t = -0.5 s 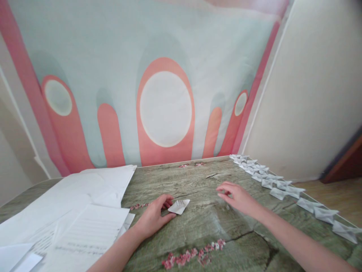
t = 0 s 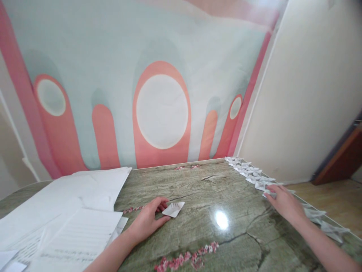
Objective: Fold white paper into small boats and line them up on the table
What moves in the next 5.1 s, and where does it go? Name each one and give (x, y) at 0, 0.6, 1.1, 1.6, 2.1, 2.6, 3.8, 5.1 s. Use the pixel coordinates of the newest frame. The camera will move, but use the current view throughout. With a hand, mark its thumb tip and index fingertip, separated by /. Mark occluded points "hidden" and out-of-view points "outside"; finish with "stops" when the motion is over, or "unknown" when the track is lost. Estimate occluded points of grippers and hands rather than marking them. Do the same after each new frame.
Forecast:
white paper boat: (269, 194) (239, 203) (169, 235) (169, 236) (169, 237) (169, 238) (170, 237) (170, 234)
left hand: (167, 218)/(169, 204) (167, 218)/(169, 205) (164, 219)/(168, 206) (177, 234)/(171, 227) (169, 238)/(174, 234) (171, 235)/(176, 228) (172, 237)/(176, 231) (171, 231)/(178, 230)
right hand: (267, 193)/(267, 189) (241, 203)/(237, 201) (177, 240)/(172, 242) (187, 222)/(183, 219) (184, 229)/(181, 231) (184, 230)/(181, 230) (185, 236)/(181, 234) (182, 239)/(179, 241)

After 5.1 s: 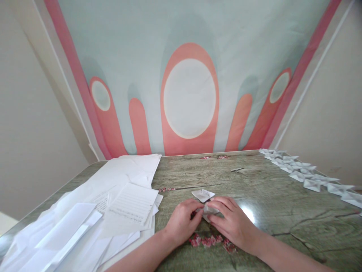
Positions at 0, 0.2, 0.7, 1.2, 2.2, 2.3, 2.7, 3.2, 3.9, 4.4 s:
white paper boat: (208, 212) (208, 211) (209, 212) (207, 210) (209, 210) (209, 209) (209, 209) (209, 209) (214, 217) (214, 218)
left hand: (202, 211)/(208, 211) (202, 211)/(208, 211) (202, 211)/(209, 210) (207, 223)/(210, 218) (208, 218)/(209, 218) (208, 217)/(208, 217) (206, 217)/(207, 219) (207, 218)/(208, 219) (210, 223)/(211, 226) (211, 224)/(211, 223)
right hand: (213, 220)/(210, 221) (214, 218)/(212, 222) (214, 218)/(211, 221) (214, 217)/(210, 219) (214, 217)/(214, 222) (214, 216)/(212, 220) (215, 216)/(213, 221) (215, 214)/(214, 216) (214, 209)/(210, 212) (215, 211)/(215, 216)

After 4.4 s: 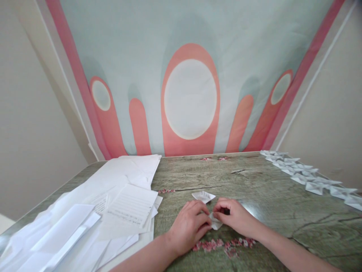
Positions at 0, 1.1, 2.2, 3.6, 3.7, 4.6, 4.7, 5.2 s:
white paper boat: (215, 221) (215, 220) (213, 217) (212, 214) (212, 214) (213, 212) (217, 208) (276, 195)
left hand: (212, 228)/(212, 227) (212, 230)/(212, 218) (211, 229)/(212, 214) (206, 223)/(207, 212) (206, 225)/(207, 212) (205, 223)/(207, 211) (204, 222)/(206, 211) (203, 218)/(205, 210)
right hand: (215, 214)/(216, 219) (216, 214)/(216, 220) (225, 222)/(220, 219) (225, 217)/(219, 211) (225, 222)/(219, 214) (227, 211)/(222, 213) (230, 206)/(226, 209) (294, 198)/(289, 200)

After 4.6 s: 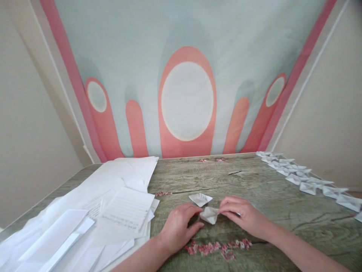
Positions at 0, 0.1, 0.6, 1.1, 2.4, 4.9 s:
white paper boat: (210, 215) (213, 210) (270, 196) (321, 200) stops
left hand: (202, 226)/(204, 214) (201, 225)/(203, 214) (199, 221)/(202, 212) (200, 219)/(202, 211) (197, 216)/(201, 212) (194, 206)/(194, 205)
right hand: (224, 213)/(219, 215) (226, 209)/(222, 211) (288, 199)/(284, 201) (340, 202)/(338, 205) (254, 197)/(247, 194) (342, 186)/(338, 188)

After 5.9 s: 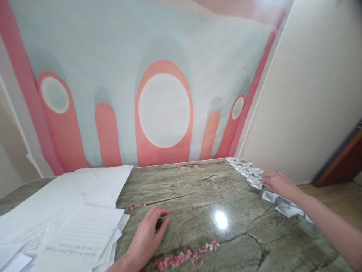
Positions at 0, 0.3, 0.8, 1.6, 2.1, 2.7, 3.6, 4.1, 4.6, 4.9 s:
white paper boat: (257, 183) (221, 195) (179, 227) stops
left hand: (167, 219)/(169, 218) (169, 226)/(175, 220) (174, 236)/(178, 233) (174, 235)/(177, 236) (176, 236)/(176, 237) (176, 235)/(178, 238) (175, 234)/(178, 237) (176, 233)/(179, 232) (176, 233)/(177, 234) (176, 233)/(177, 234)
right hand: (264, 182)/(264, 187) (230, 193)/(228, 196) (189, 223)/(187, 230) (183, 236)/(181, 238) (184, 234)/(182, 238) (183, 233)/(181, 238) (183, 232)/(180, 236) (186, 223)/(182, 223) (186, 222)/(181, 226) (185, 234)/(182, 234)

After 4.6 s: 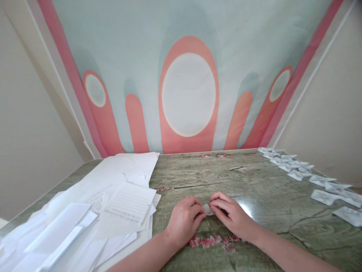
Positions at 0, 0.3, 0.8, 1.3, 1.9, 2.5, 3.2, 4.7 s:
white paper boat: (208, 209) (207, 209) (206, 210) (208, 210) (208, 211) (208, 215) (211, 217) (210, 212)
left hand: (204, 215)/(205, 217) (204, 216)/(205, 217) (204, 217)/(204, 220) (205, 218)/(206, 218) (205, 220)/(204, 208) (202, 212)/(205, 209) (205, 214)/(208, 212) (201, 214)/(204, 210)
right hand: (215, 207)/(209, 210) (213, 218)/(210, 217) (212, 213)/(212, 218) (215, 205)/(212, 208) (213, 204)/(210, 206) (209, 208)/(210, 213) (213, 210)/(212, 215) (220, 211)/(220, 212)

